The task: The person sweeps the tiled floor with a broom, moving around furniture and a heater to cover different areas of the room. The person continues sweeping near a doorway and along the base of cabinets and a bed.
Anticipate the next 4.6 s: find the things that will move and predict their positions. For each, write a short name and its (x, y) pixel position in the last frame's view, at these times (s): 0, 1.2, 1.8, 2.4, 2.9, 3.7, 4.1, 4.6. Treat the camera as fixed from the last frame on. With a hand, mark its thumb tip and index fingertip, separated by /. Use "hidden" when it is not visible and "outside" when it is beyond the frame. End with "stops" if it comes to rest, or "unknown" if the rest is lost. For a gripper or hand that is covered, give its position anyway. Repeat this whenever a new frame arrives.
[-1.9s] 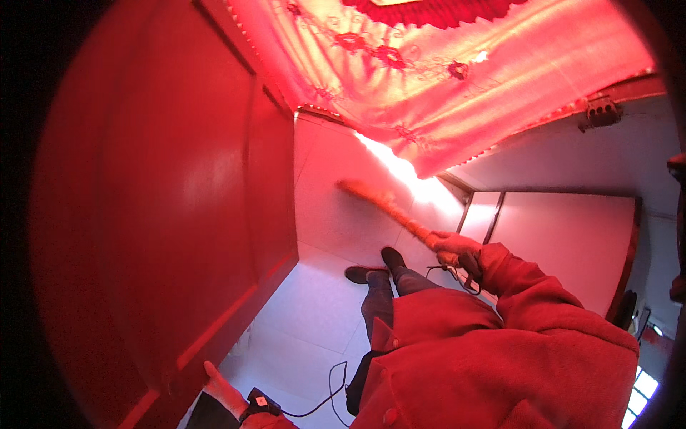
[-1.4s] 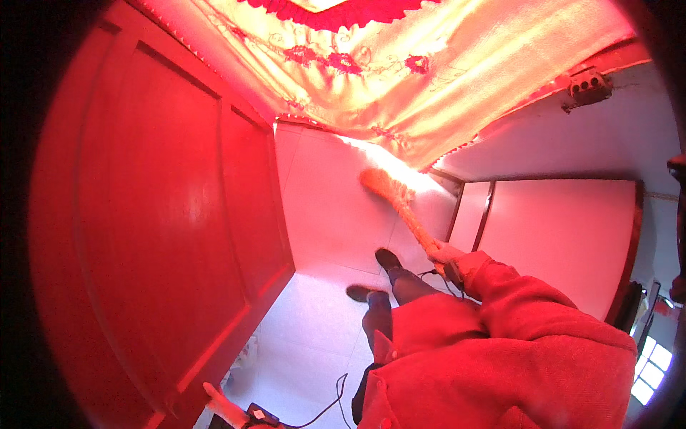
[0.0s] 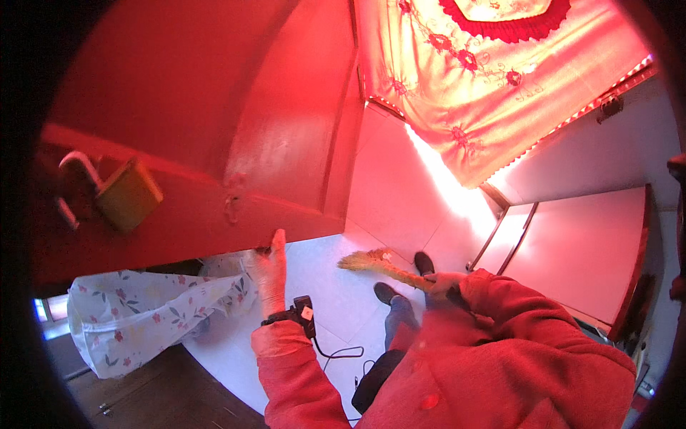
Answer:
straw hand broom: (392, 270) (354, 251) (356, 292) (324, 224) (317, 222) (282, 231) (283, 267) (315, 145)
red and white wooden door: (230, 129) (435, 25) (431, 81) stops
left hand: (278, 233)/(268, 228) (367, 288)/(351, 268) (297, 400)/(300, 396) (295, 416)/(302, 410) (299, 427)/(306, 422) (266, 422)/(270, 417) (247, 412)/(250, 407) (211, 377)/(216, 370)
right hand: (428, 296)/(422, 286) (394, 295)/(394, 289) (390, 302)/(394, 296) (346, 245)/(348, 243) (342, 248)/(341, 237) (302, 252)/(306, 245) (313, 269)/(316, 263) (324, 157)/(327, 162)

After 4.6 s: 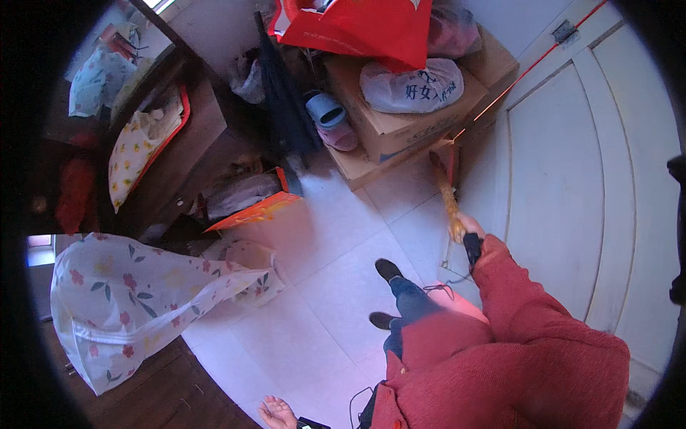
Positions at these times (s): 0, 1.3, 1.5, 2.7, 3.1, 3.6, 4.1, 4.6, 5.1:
straw hand broom: (447, 195) (329, 214) (332, 251) (330, 308) (302, 303) (285, 287) (286, 285) (294, 327) (265, 343)
left hand: (259, 410)/(264, 400) (269, 415)/(273, 409) (276, 421)/(280, 416) outside/(294, 426) outside outside outside outside outside
right hand: (455, 214)/(452, 218) (347, 241)/(348, 236) (363, 284)/(359, 269) (377, 322)/(368, 311) (343, 315)/(339, 303) (317, 306)/(313, 295) (321, 289)/(316, 275) (328, 335)/(323, 322) (293, 353)/(292, 344)

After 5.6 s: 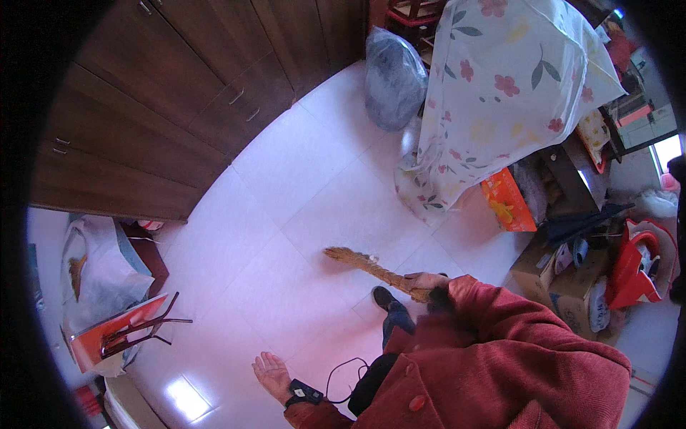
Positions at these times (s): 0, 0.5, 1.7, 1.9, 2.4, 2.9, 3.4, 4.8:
straw hand broom: (375, 269) (399, 201) (358, 156) (332, 184) (310, 131) (344, 52) (316, 103) (272, 113)
left hand: (251, 364)/(256, 356) (235, 346)/(238, 335) (225, 314)/(231, 307) (216, 310)/(222, 304) (199, 276)/(206, 272) (195, 217)/(203, 216) (200, 204)/(207, 203) (230, 251)/(236, 249)
right hand: (405, 286)/(403, 285) (408, 231)/(406, 232) (368, 182)/(370, 183) (358, 206)/(358, 204) (334, 138)/(331, 143) (346, 57)/(344, 62) (334, 122)/(335, 115) (301, 102)/(302, 106)

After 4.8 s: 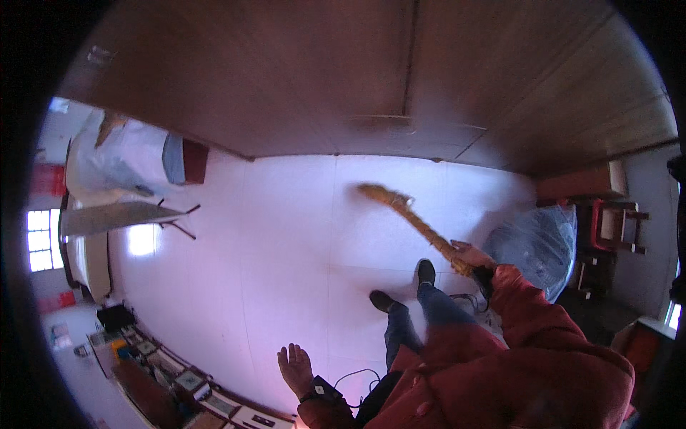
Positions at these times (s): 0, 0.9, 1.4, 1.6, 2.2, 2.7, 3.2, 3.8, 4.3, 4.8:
straw hand broom: (414, 219) (334, 297) (350, 202) (362, 203) (306, 214) (328, 183) (266, 256) (282, 183) (214, 215) (173, 193)
left hand: (277, 354)/(282, 348) (282, 396)/(286, 391) (288, 403)/(290, 398) (290, 406)/(293, 400) (268, 393)/(269, 386) (268, 391)/(271, 384) (248, 384)/(251, 379) (229, 379)/(235, 373) (215, 372)/(220, 367) (206, 366)/(210, 361)
right hand: (448, 253)/(444, 247) (379, 311)/(375, 303) (373, 224)/(378, 228) (376, 232)/(377, 234) (348, 221)/(347, 220) (350, 217)/(352, 212) (292, 255)/(299, 254) (298, 210)/(303, 210) (236, 214)/(239, 216) (184, 195)/(189, 195)

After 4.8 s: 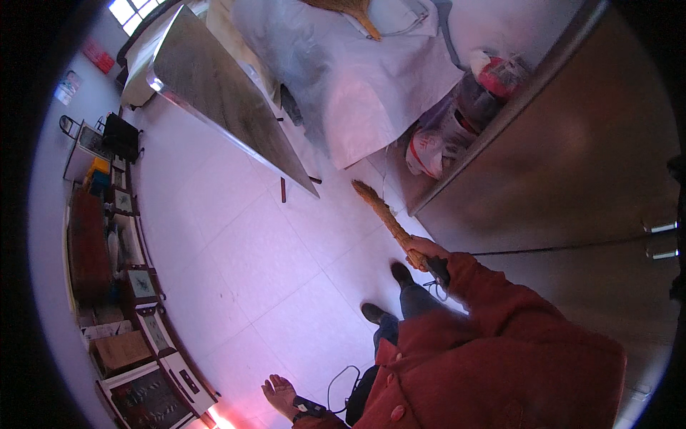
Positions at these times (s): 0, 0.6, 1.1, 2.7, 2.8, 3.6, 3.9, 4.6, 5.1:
straw hand broom: (388, 219) (406, 181) (371, 218) (345, 221) (345, 218) (280, 308) (307, 333) (282, 333) (303, 363)
left hand: (260, 385)/(264, 380) (267, 373)/(272, 369) (271, 372)/(277, 368) (301, 396)/(304, 390) (303, 397)/(305, 391) (344, 402)/(344, 397) (351, 401)/(351, 396) (379, 398)/(381, 392) (387, 405)/(388, 399)
right hand: (407, 247)/(406, 247) (406, 203)/(409, 208) (388, 250)/(387, 247) (373, 234)/(378, 239) (369, 231)/(375, 235) (305, 298)/(305, 299) (324, 309)/(325, 312) (276, 311)/(283, 310) (304, 340)/(307, 339)

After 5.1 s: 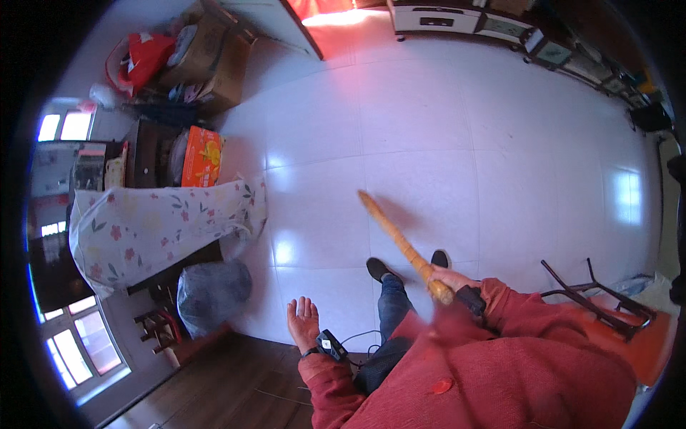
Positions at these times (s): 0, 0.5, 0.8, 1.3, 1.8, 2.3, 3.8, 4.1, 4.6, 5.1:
straw hand broom: (401, 240) (351, 264) (371, 210) (307, 242) (308, 193) (344, 133) (322, 87) (310, 80) (236, 104) (302, 73)
left hand: (288, 305)/(293, 298) (253, 296)/(260, 291) (252, 300)/(260, 295) (264, 298)/(270, 297) (261, 289)/(263, 292) (243, 238)/(248, 241) (215, 184)/(220, 187) (210, 169)/(214, 172) (206, 153)/(210, 155) (207, 141)/(211, 144)
right hand: (428, 276)/(424, 272) (379, 270)/(381, 271) (393, 224)/(396, 226) (337, 257)/(339, 255) (334, 195)/(338, 205) (368, 151)/(368, 154) (334, 97)/(337, 101) (312, 91)/(316, 95) (244, 107)/(246, 111) (307, 76)/(311, 80)

